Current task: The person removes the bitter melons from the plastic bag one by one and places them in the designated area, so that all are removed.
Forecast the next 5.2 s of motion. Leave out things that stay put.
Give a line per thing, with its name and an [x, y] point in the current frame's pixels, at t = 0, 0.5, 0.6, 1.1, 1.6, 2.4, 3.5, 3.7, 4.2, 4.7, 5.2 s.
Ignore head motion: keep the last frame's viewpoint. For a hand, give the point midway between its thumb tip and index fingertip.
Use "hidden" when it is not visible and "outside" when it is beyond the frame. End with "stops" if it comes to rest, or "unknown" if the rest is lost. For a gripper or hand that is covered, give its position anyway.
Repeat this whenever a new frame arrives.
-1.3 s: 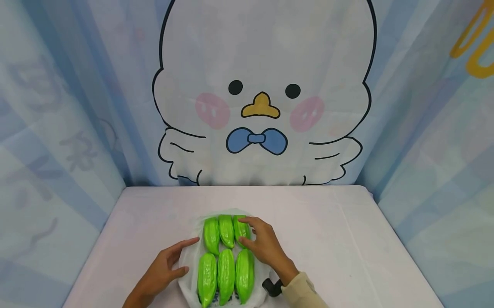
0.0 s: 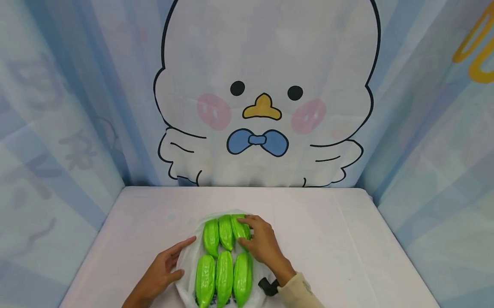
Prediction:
green bitter melon: [241, 230] [244, 230] [246, 231] [263, 225] [279, 225] stops
right hand: [240, 227] [243, 230] [246, 229] [264, 224] [279, 222] [282, 226] [269, 240] [266, 242] [253, 253] [241, 267] [242, 269]

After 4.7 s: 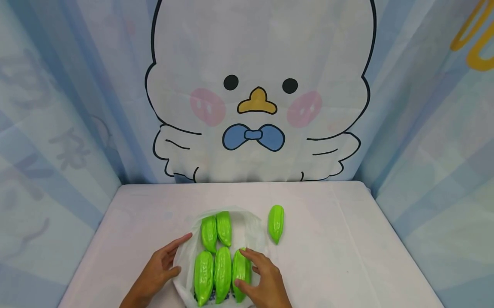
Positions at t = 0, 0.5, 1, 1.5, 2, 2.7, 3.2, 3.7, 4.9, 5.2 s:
green bitter melon: [242, 274] [247, 271] [250, 266] [269, 260] [281, 267] [283, 271] stops
right hand: [238, 263] [240, 265] [244, 258] [264, 253] [277, 259] [277, 262] [275, 257] [252, 253] [219, 265] [222, 264]

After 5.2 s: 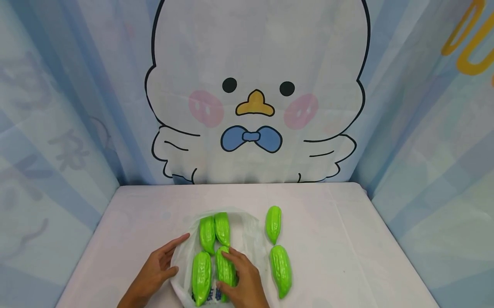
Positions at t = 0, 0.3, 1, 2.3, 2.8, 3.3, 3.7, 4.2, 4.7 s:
green bitter melon: [225, 271] [234, 265] [265, 248] [294, 221] stops
right hand: [220, 264] [229, 258] [264, 240] [295, 214] [295, 216] [297, 216] [294, 212] [267, 224] [237, 246]

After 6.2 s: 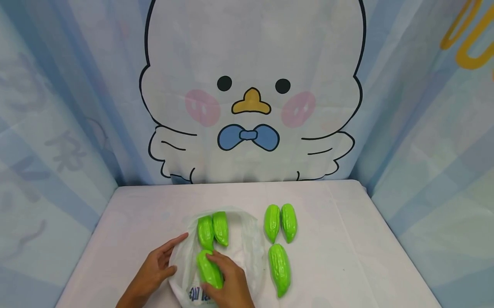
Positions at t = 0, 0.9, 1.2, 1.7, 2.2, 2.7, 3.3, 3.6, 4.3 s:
green bitter melon: [209, 271] [236, 260] [247, 257] [264, 255] [283, 251] [298, 255] [303, 259] [303, 260] [307, 261]
right hand: [205, 265] [232, 255] [243, 251] [262, 248] [283, 244] [296, 248] [302, 251] [301, 254] [305, 251]

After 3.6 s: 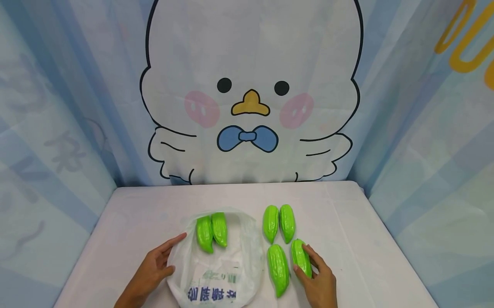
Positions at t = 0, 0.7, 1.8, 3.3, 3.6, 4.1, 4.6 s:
right hand: [299, 254] [303, 251] [265, 227] [217, 225] [219, 225] [222, 229] [225, 232]

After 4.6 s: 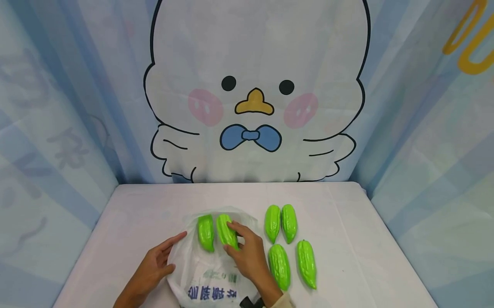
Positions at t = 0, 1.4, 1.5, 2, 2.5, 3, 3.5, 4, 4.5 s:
green bitter melon: [227, 233] [280, 210] [286, 210] [307, 209] [313, 217] [314, 223] [314, 224] [320, 224] [320, 224]
right hand: [227, 231] [282, 209] [287, 209] [308, 209] [315, 217] [316, 221] [315, 222] [316, 215] [299, 210]

